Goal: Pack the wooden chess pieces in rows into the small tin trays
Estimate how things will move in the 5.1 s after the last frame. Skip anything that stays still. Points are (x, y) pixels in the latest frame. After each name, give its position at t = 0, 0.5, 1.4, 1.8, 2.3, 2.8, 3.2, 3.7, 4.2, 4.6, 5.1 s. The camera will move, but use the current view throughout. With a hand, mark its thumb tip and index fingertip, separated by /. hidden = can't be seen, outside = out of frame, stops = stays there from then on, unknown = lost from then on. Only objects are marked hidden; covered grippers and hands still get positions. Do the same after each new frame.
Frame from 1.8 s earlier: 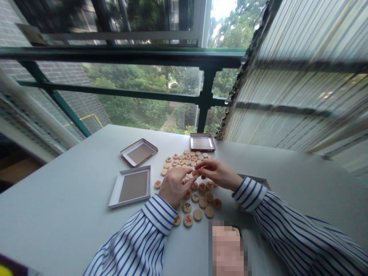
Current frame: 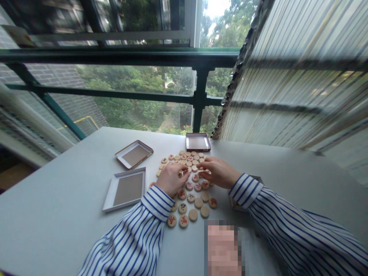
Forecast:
round wooden chess piece with black character: (185, 172) (185, 164) (187, 175) hidden hidden hidden hidden hidden hidden hidden hidden
round wooden chess piece: hidden hidden hidden hidden (162, 171) (162, 166) (162, 163) (162, 164) (160, 171) (160, 179) (160, 180)
left hand: (189, 173)/(189, 171) (184, 163)/(185, 162) (163, 161)/(163, 159) (161, 169)/(161, 166) (162, 171)/(162, 169) (162, 166)/(162, 165) (161, 163)/(163, 162) (160, 163)/(165, 165) (151, 160)/(152, 159) (151, 162)/(153, 161) (155, 164)/(157, 161)
right hand: (199, 174)/(197, 169) (190, 171)/(188, 164) (187, 178)/(188, 177) (187, 177)/(191, 179) (187, 178)/(191, 180) (185, 174)/(188, 175) (175, 171)/(172, 166) (161, 170)/(161, 165) (162, 174)/(163, 173) (159, 180)/(163, 180) (170, 167)/(170, 167)

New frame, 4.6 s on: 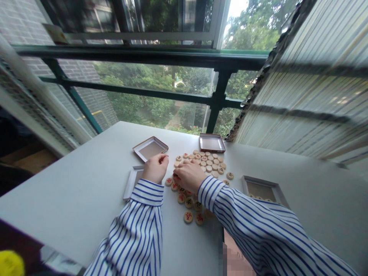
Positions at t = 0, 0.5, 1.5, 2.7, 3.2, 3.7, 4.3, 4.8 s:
left hand: (168, 158)/(169, 157) (172, 161)/(173, 159) (178, 165)/(181, 162) (178, 154)/(178, 154) (167, 155)/(169, 153) (169, 157)/(171, 155) stops
right hand: (175, 177)/(178, 177) (187, 165)/(185, 165) (193, 164)/(190, 164) (178, 161)/(178, 159) (177, 165)/(178, 165) (175, 167)/(177, 167) (182, 168)/(183, 168) (182, 168)/(184, 169)

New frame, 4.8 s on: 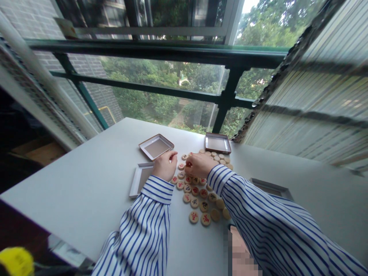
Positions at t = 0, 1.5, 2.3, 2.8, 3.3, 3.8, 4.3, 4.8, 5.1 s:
round wooden chess piece with red character: hidden (227, 199) (227, 199) (227, 199) (227, 199) (228, 198) (228, 197) (233, 189) (230, 192)
left hand: (176, 156)/(178, 153) (189, 166)/(190, 161) (190, 169)/(191, 169) (189, 170)/(191, 169) (192, 170)/(195, 165) (211, 183)/(215, 178) (214, 185)/(218, 179) (226, 199)/(226, 184) (229, 197)/(228, 190)
right hand: (187, 167)/(189, 168) (198, 157)/(194, 156) (206, 161)/(203, 159) (211, 168)/(206, 166) (223, 191)/(220, 190) (230, 201)/(228, 198) (230, 199)/(227, 199) (237, 190)/(230, 190) (235, 189)/(228, 192)

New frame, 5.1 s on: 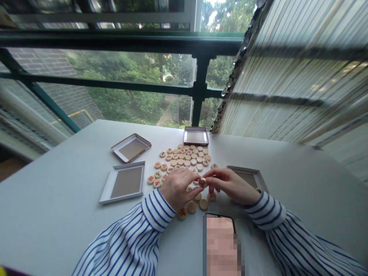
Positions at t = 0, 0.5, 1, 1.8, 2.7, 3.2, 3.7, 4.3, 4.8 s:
round wooden chess piece with red character: (197, 196) (197, 196) hidden hidden (198, 195) (196, 178) (198, 180) (200, 190) (198, 194)
left hand: (203, 188)/(202, 181) (200, 191)/(202, 183) (200, 197)/(202, 196) (199, 199)/(201, 198) (199, 195)/(201, 193) (197, 179)/(197, 178) (197, 176)/(198, 181) (191, 172)/(193, 177) (180, 167)/(180, 166)
right hand: (206, 179)/(202, 182) (204, 182)/(202, 183) (205, 187)/(200, 185) (204, 190)/(205, 189) (206, 186)/(205, 183) (208, 180)/(203, 175) (202, 187)/(199, 181) (202, 193)/(200, 190) (200, 194)/(199, 191)

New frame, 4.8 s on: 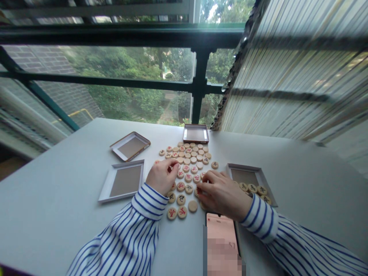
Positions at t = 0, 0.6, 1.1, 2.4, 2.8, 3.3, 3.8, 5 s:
round wooden chess piece: hidden hidden hidden hidden hidden hidden (173, 158) (171, 151)
left hand: (179, 165)/(179, 164) (171, 162)/(174, 159) (174, 162)/(177, 158) (181, 165)/(184, 161) (169, 158)/(171, 155) (166, 160)/(169, 156) (175, 162)/(177, 162) (172, 152)/(172, 151)
right hand: (199, 193)/(199, 190) (205, 180)/(202, 176) (201, 169)/(201, 168) (200, 161)/(197, 162) (203, 161)/(198, 162) (199, 166)/(198, 165) (200, 168)/(199, 167) (199, 160)/(198, 160)

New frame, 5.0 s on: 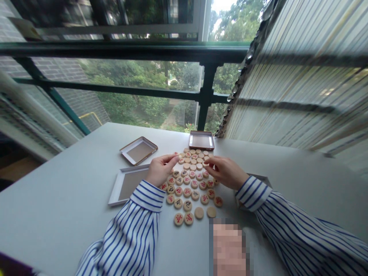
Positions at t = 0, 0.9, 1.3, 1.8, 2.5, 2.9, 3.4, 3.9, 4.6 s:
round wooden chess piece: (178, 157) (178, 159) (178, 165) (176, 166) (176, 167) (176, 167) (176, 167) hidden hidden
left hand: (180, 158)/(179, 157) (173, 154)/(176, 159) (161, 150)/(163, 153) (164, 152)/(166, 156) (166, 154)/(168, 156) (167, 155)/(169, 156) (169, 156)/(171, 157) (183, 166)/(184, 157) (185, 165)/(185, 161)
right hand: (206, 167)/(204, 167) (178, 163)/(178, 160) (178, 167)/(179, 164) (176, 168)/(180, 169) (189, 165)/(187, 165) (186, 168)/(187, 168) (186, 166)/(187, 168) (184, 159)/(183, 162) (191, 154)/(190, 157)

